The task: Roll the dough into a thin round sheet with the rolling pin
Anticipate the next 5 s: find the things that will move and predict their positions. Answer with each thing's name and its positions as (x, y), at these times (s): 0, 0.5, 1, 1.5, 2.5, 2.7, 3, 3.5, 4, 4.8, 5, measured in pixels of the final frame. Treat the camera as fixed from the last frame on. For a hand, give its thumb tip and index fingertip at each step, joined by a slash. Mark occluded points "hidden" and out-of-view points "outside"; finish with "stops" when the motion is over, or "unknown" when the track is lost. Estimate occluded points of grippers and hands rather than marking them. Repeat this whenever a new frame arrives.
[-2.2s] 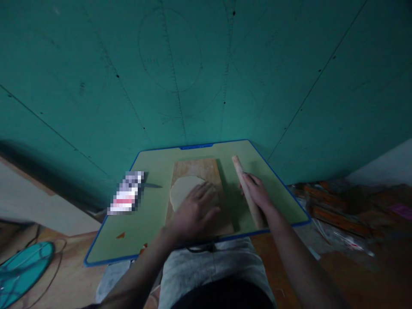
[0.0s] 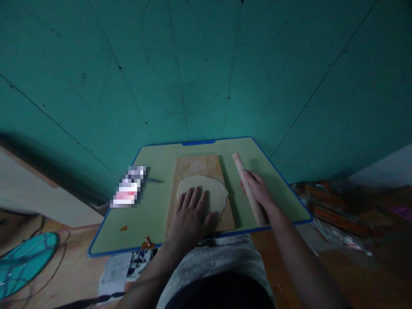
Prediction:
wooden rolling pin: (248, 186) (248, 187) (247, 187) (246, 188) (202, 192) (202, 188) (200, 178) (199, 186) (198, 177) (197, 174) (196, 183)
flat round sheet of dough: (202, 197) (203, 195) (199, 196) (198, 196) (192, 196) stops
left hand: (213, 213)/(206, 193) (220, 206)/(215, 186) (219, 199)/(211, 182) (217, 198)/(209, 185) (213, 227)/(218, 215) (215, 224)/(217, 209) (224, 231)/(217, 208) (225, 229)/(217, 202) stops
right hand: (242, 171)/(241, 179) (242, 171)/(242, 180) (242, 171)/(242, 179) (241, 173)/(240, 182) (191, 186)/(192, 190) (190, 181)/(190, 176) (193, 166)/(192, 164) (181, 185)/(186, 172) (181, 172)/(185, 164) (183, 170)/(186, 161) (182, 184)/(181, 172)

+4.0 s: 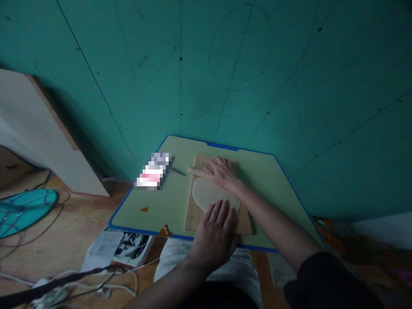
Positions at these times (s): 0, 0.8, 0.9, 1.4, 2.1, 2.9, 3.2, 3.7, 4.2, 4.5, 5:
wooden rolling pin: (218, 179) (217, 176) (215, 185) (217, 172) (215, 179) (229, 191) (226, 204) (219, 199) (218, 192) (219, 190) (220, 202)
left hand: (237, 237)/(235, 210) (237, 238)/(235, 211) (237, 237)/(234, 211) (238, 238)/(235, 211) (238, 237)/(235, 212) (230, 238)/(237, 228) (240, 270)/(240, 259) (233, 256)/(231, 243) (226, 248)/(228, 246) (227, 251)/(229, 249) (230, 256)/(234, 248)
right hand: (204, 169)/(207, 163) (206, 168)/(208, 160) (203, 182)/(203, 169) (207, 163)/(209, 156) (205, 177)/(204, 168) (224, 192)/(214, 185) (216, 194)/(215, 200) (207, 187)/(204, 180) (211, 172)/(207, 167) (210, 176)/(208, 166) (201, 205)/(202, 188)

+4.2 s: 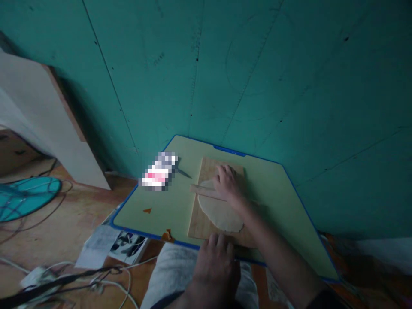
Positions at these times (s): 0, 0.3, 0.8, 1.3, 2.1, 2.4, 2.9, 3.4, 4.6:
wooden rolling pin: (223, 197) (224, 195) (225, 208) (281, 199) (290, 238) (288, 237) (287, 232) hidden (227, 192)
left hand: (228, 258)/(230, 255) (229, 261)/(231, 259) (232, 268)/(236, 259) (197, 191)/(197, 189) (224, 188)/(218, 178) (238, 199)/(232, 181) (215, 216)/(216, 200) (206, 209)/(194, 186) (222, 177)/(216, 171)
right hand: (217, 175)/(213, 170) (216, 179)/(214, 169) (205, 210)/(206, 191) (289, 180)/(273, 184) (300, 211)/(281, 210) (298, 210)/(280, 210) (279, 205)/(271, 209) unknown

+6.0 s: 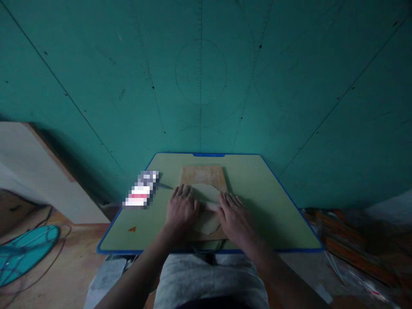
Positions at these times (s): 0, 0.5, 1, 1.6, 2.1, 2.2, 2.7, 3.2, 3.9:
wooden rolling pin: (207, 205) (212, 197) (211, 200) (213, 197) (214, 196) (210, 200) (198, 220) (195, 221) (204, 223)
left hand: (195, 198)/(193, 191) (208, 178)/(204, 169) (204, 184)/(202, 172) (211, 176)/(209, 170) (212, 174)/(211, 168) (205, 180)/(205, 173) (185, 239)/(186, 215) (183, 261)/(187, 234) (173, 213)/(180, 199)
right hand: (219, 207)/(218, 194) (221, 190)/(224, 181) (216, 199)/(221, 187) (220, 195)/(224, 184) (220, 195)/(223, 185) (214, 203)/(218, 189) (208, 217)/(208, 202) (188, 203)/(188, 190) (202, 203)/(195, 191)

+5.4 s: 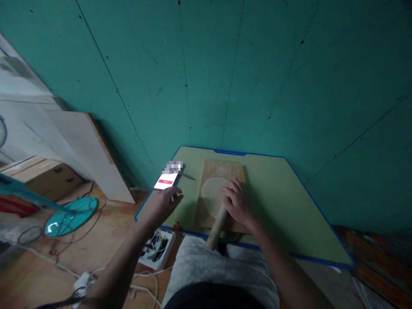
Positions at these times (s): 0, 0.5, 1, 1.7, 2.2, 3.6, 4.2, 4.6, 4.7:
left hand: (179, 196)/(181, 195) (153, 224)/(159, 226) (171, 217)/(176, 212) (171, 232)/(174, 232) (171, 232)/(179, 226) (151, 239)/(151, 243) (149, 243)/(150, 251) (150, 243)/(143, 263) (151, 244)/(142, 265)

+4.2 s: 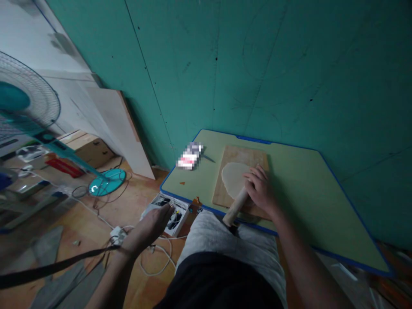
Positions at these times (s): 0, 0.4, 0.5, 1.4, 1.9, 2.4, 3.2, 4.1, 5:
wooden rolling pin: (240, 200) (241, 198) (242, 198) (251, 204) (270, 211) stops
flat round sheet of dough: (241, 183) (241, 183) (241, 183) (241, 183) (243, 183) (242, 183) (238, 192) (243, 186) (243, 187)
left hand: (171, 211)/(171, 218) (172, 210)/(166, 225) (173, 212)/(165, 227) (179, 209)/(185, 208) (237, 192)/(241, 185) (256, 198)/(254, 181) (243, 218)/(250, 198) (244, 204)/(249, 203) (226, 213)/(238, 206)
right hand: (246, 180)/(240, 178) (247, 180)/(240, 177) (247, 180)/(240, 177) (256, 177)/(252, 182) (280, 178)/(273, 192) (284, 176)/(273, 192) (288, 175)/(275, 191) stops

